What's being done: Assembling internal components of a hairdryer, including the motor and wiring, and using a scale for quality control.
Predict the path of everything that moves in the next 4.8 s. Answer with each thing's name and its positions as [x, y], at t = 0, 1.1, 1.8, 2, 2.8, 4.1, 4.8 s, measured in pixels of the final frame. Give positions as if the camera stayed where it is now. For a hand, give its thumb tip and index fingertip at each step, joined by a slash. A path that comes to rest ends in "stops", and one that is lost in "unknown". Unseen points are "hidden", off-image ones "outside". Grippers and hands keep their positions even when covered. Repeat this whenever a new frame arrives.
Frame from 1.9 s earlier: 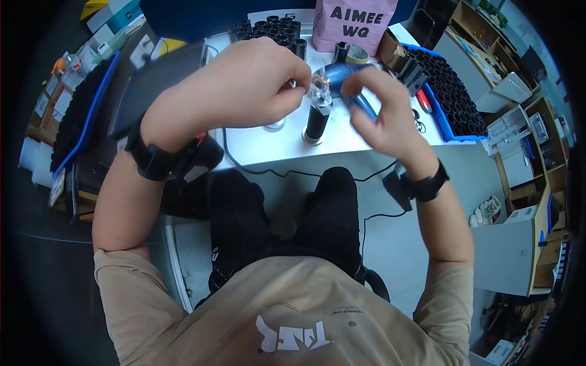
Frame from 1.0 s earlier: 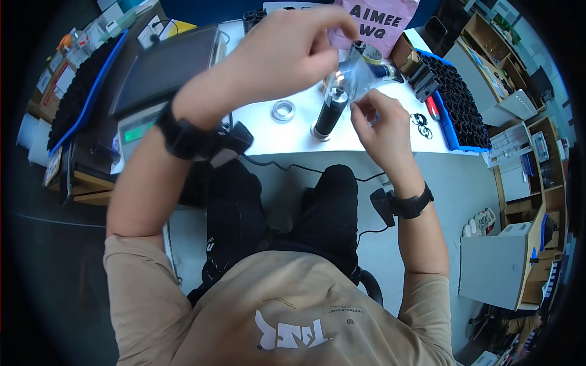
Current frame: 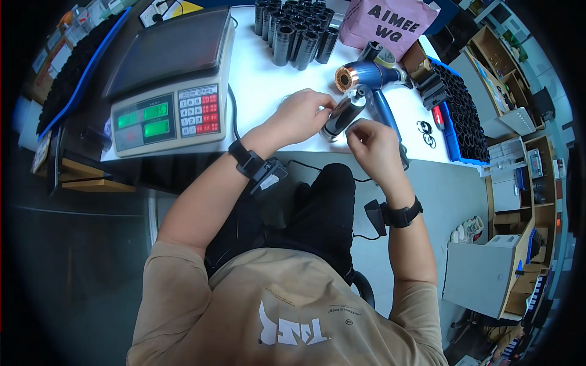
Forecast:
clear plastic shrink sleeve: [345, 112] [346, 114] [344, 116] [342, 115] [332, 115] [352, 110] [351, 118]
left hand: [327, 110]/[330, 110] [323, 113]/[328, 114] [298, 107]/[302, 97] [294, 115]/[295, 105] [345, 102]/[369, 51] [352, 126]/[341, 106] [338, 144]/[326, 117]
right hand: [350, 133]/[352, 133] [346, 135]/[349, 136] [340, 142]/[352, 134] [328, 142]/[344, 133] [314, 137]/[338, 127] [360, 107]/[364, 81] [355, 142]/[355, 116]

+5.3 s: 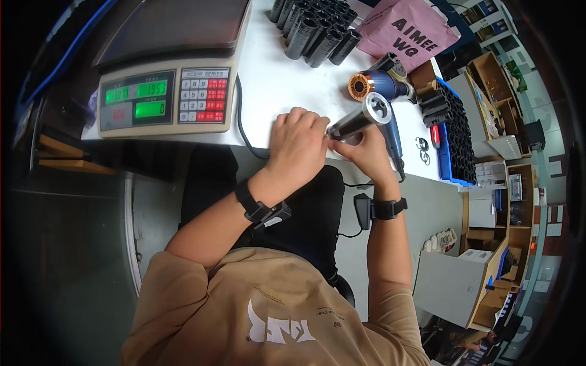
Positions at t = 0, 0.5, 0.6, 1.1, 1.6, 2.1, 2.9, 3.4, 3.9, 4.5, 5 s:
clear plastic shrink sleeve: [352, 124] [342, 120] [341, 120] [333, 110] [329, 107] [328, 108] [341, 116] stops
silver metal ring cap: [377, 108] [377, 108] [377, 108] [379, 99] [369, 94] [383, 104] [368, 98] stops
blue hair dryer: [380, 86] [380, 86] [380, 86] [380, 86] [380, 86] [380, 86] [380, 88] [485, 198] [447, 187] [437, 183] [437, 183]
black tube on metal mandrel: [351, 124] [342, 121] [340, 120] [333, 111] [335, 111] [339, 113] stops
left hand: [326, 140]/[326, 129] [317, 120]/[321, 116] [315, 119]/[320, 113] [357, 92]/[370, 73] [353, 90]/[367, 76] [367, 98]/[369, 85] [350, 94]/[360, 80] [349, 94]/[359, 80] [348, 92]/[358, 79] stops
right hand: [334, 147]/[342, 129] [323, 142]/[342, 125] [322, 143]/[342, 126] [320, 134]/[336, 123] [317, 132]/[334, 120] [318, 132]/[334, 119] [377, 113]/[388, 110] [467, 217]/[458, 201] [447, 208]/[429, 212] [437, 203]/[418, 214] [435, 203]/[416, 213]

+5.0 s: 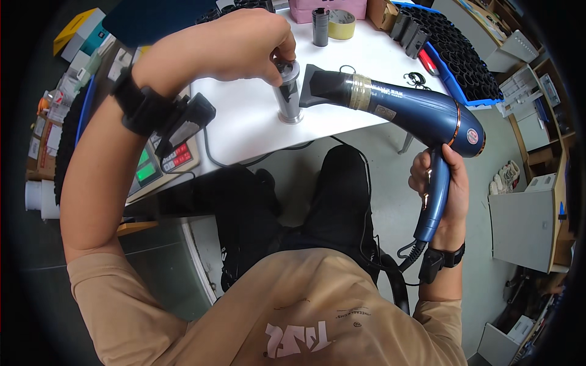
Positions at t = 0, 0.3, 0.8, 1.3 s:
blue hair dryer: [427, 115] [427, 115] [422, 118] [416, 122]
left hand: [272, 77]/[280, 58] [286, 78]/[298, 51] [278, 77]/[278, 57] [285, 76]/[306, 47]
right hand: [446, 142]/[426, 162] [446, 142]/[426, 164] [442, 143]/[424, 166] [434, 147]/[418, 171]

